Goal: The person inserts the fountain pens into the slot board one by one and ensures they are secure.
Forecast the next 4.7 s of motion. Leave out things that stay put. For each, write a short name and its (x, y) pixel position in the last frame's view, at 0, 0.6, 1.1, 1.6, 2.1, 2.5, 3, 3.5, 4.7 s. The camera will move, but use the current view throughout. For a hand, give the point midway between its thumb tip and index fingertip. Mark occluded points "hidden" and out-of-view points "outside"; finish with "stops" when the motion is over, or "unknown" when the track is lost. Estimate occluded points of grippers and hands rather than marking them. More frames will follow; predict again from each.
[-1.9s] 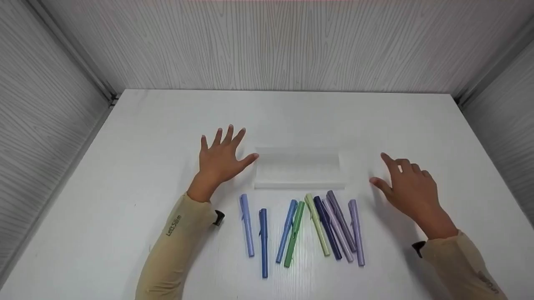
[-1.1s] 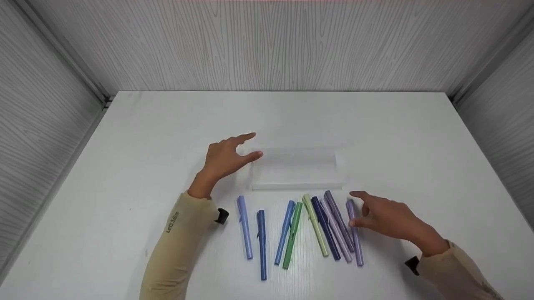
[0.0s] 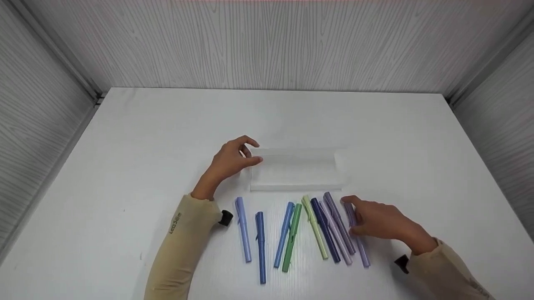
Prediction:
lavender fountain pen: (358, 234) (362, 225) (356, 198) (352, 184) (344, 172) (342, 161) (339, 151) (337, 151) (340, 155)
right hand: (343, 212) (347, 200) (346, 176) (344, 163) (340, 150) (338, 140) (337, 131) (336, 132) (337, 136)

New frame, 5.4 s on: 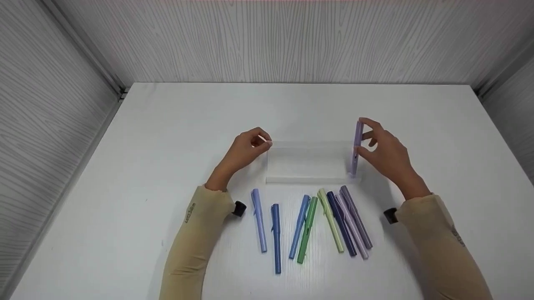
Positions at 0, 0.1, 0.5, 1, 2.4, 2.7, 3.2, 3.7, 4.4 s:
right hand: (354, 130) (354, 131) (355, 132) (357, 129) (351, 179) (351, 189) (349, 197) (346, 200) (342, 198)

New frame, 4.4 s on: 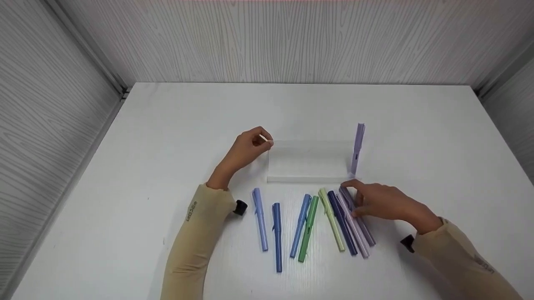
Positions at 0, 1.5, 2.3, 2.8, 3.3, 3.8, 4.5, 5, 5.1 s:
dark gray-purple fountain pen: (358, 216) (364, 208) (361, 179) (362, 159) (360, 149) (355, 149) stops
right hand: (343, 198) (347, 189) (353, 161) (358, 141) (361, 131) (356, 131) (351, 136) stops

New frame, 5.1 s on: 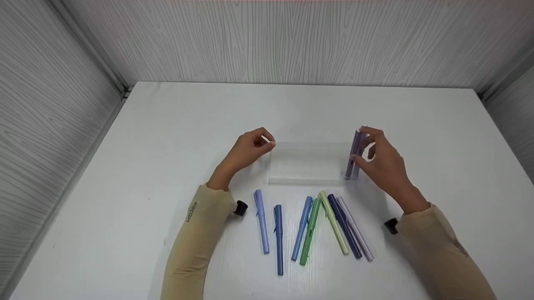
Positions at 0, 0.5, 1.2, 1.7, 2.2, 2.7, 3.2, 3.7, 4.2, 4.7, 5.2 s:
right hand: (354, 139) (353, 137) (351, 135) (358, 140) (352, 160) (343, 175) (340, 188) (337, 200) (337, 205) (338, 205) (342, 202)

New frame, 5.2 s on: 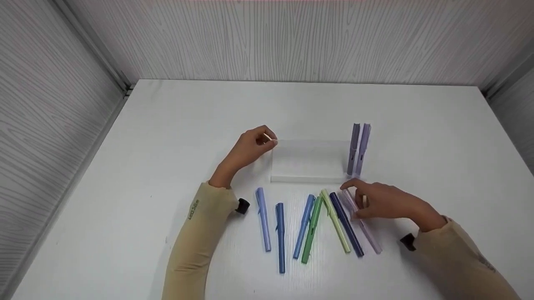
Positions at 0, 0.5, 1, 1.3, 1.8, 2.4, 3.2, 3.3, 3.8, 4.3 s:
pale lilac fountain pen: (361, 221) (362, 208) (365, 191) (363, 181) (361, 167) (357, 155) (351, 150) (351, 149) (348, 152) (348, 153)
right hand: (344, 200) (348, 185) (355, 169) (357, 161) (358, 147) (358, 137) (352, 134) (351, 134) (349, 137) (346, 140)

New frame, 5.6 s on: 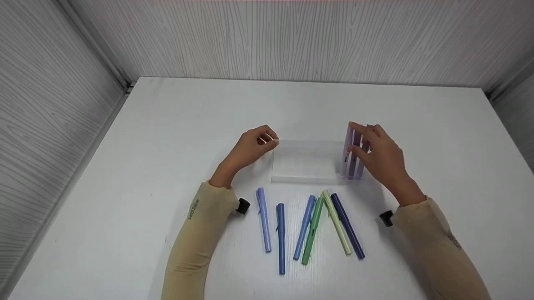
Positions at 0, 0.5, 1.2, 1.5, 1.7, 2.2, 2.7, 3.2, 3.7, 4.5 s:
right hand: (347, 133) (345, 132) (342, 139) (338, 150) (337, 160) (336, 182) (333, 197) (331, 205) (332, 206) (335, 207)

